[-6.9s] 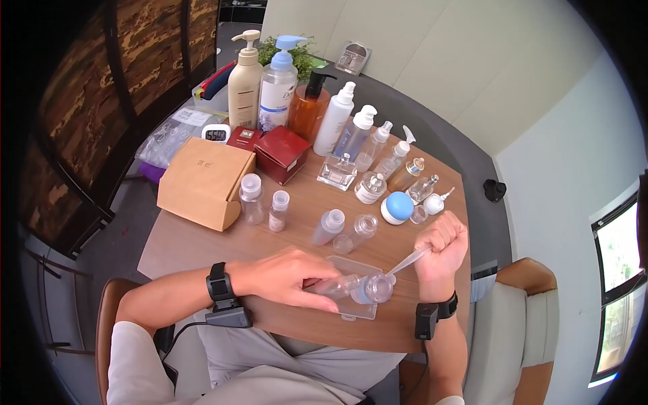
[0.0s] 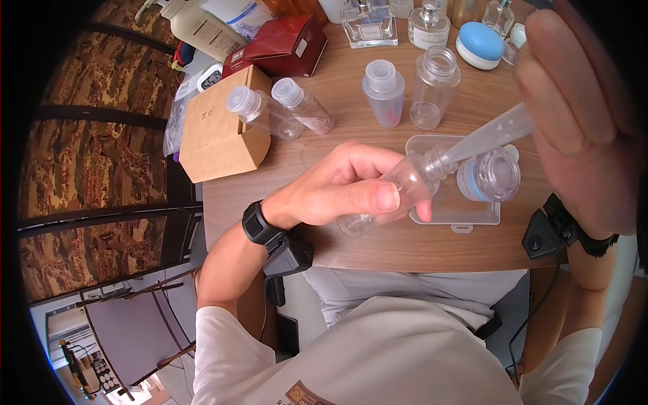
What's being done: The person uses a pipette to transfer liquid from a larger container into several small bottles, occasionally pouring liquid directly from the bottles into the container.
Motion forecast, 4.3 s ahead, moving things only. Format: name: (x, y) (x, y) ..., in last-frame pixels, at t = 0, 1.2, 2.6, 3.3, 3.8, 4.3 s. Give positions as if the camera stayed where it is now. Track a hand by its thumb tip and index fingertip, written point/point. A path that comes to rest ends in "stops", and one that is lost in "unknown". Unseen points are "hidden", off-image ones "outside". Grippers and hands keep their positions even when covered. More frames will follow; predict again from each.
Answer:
clear plastic pipette: hidden (575, 97) (513, 171) hidden hidden hidden
left hand: (392, 192)/(420, 215) (377, 205)/(417, 210) (394, 225)/(428, 206) (390, 223)/(426, 210) stops

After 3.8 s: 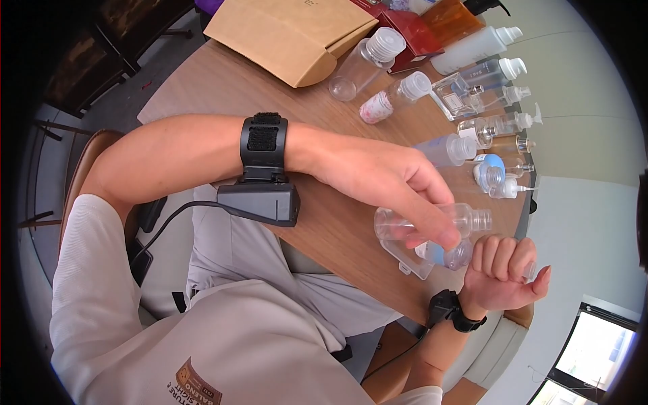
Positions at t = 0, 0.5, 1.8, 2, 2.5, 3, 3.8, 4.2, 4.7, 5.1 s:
clear plastic pipette: hidden hidden hidden hidden (477, 259) (501, 263) (487, 243) (484, 238) stops
small clear plastic bottle: (431, 223) (432, 223) (431, 223) (431, 224) (431, 223) (429, 227) (441, 234) (431, 225) (432, 222) (437, 227)
left hand: (442, 250)/(438, 250) (442, 249)/(438, 249) (441, 249)/(438, 250) (441, 249)/(438, 250) (443, 249)/(437, 249) (425, 253)/(430, 247) (436, 272)/(430, 244) (408, 262)/(430, 240) (418, 256)/(426, 235) (443, 257)/(421, 233)

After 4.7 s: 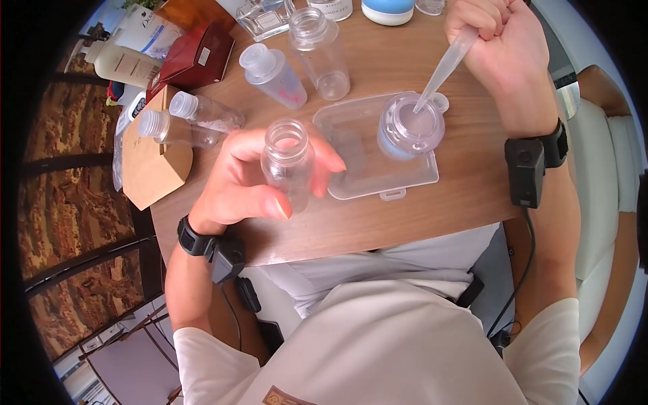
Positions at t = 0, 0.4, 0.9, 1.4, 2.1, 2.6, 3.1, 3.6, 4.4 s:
clear plastic pipette: (453, 58) (453, 59) (449, 61) (449, 41) (336, 18) (337, 10) (339, 21) (342, 22) (339, 37)
small clear plastic bottle: (288, 165) (290, 166) (291, 166) (298, 167) (286, 163) (265, 166) (265, 164) (270, 163) (275, 151)
left hand: (283, 227)/(329, 165) (281, 213)/(328, 167) (286, 230)/(330, 170) (302, 228)/(339, 166) (278, 207)/(335, 158) (210, 179)/(316, 185) (207, 145)/(293, 201) (225, 145)/(292, 198) (251, 139)/(299, 181)
right hand: outside/(511, 10) outside/(511, 12) outside/(511, 13) outside outside unknown

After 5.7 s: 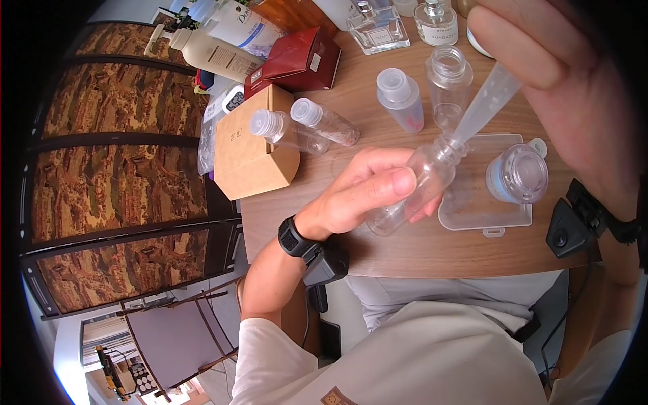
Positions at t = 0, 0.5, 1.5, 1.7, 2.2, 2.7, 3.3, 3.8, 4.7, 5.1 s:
clear plastic pipette: (489, 99) (488, 103) (607, 139) (577, 172) (568, 182) (562, 170) stops
small clear plastic bottle: hidden (415, 186) (426, 187) (424, 186) (422, 184) (435, 197) (427, 208) (419, 218) (402, 224) (404, 227)
small translucent bottle cap: (538, 148) (538, 148) (538, 148) (538, 148) (536, 148) (534, 148) hidden (432, 187) (459, 177) (436, 191)

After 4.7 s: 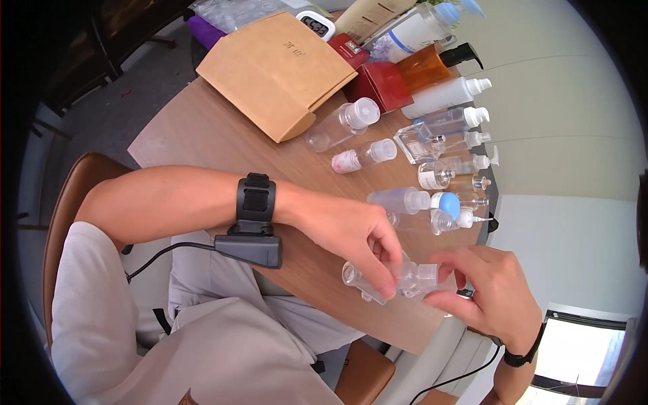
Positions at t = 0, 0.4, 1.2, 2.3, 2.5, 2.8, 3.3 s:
small clear plastic bottle: (385, 273) (384, 275) (385, 276) (410, 179) (399, 182) (396, 186) (395, 188)
small translucent bottle cap: (427, 274) (424, 275) (424, 278) (449, 176) (432, 179) (426, 182) (425, 185)
left hand: (386, 297)/(387, 289) (386, 298)/(386, 290) (384, 300)/(384, 290) (360, 315)/(372, 296) stops
right hand: (431, 296)/(440, 265) (422, 296)/(438, 263) (418, 294)/(438, 273) (444, 185)/(453, 168) (427, 186)/(435, 171) (421, 190)/(431, 177) (421, 196)/(429, 180)

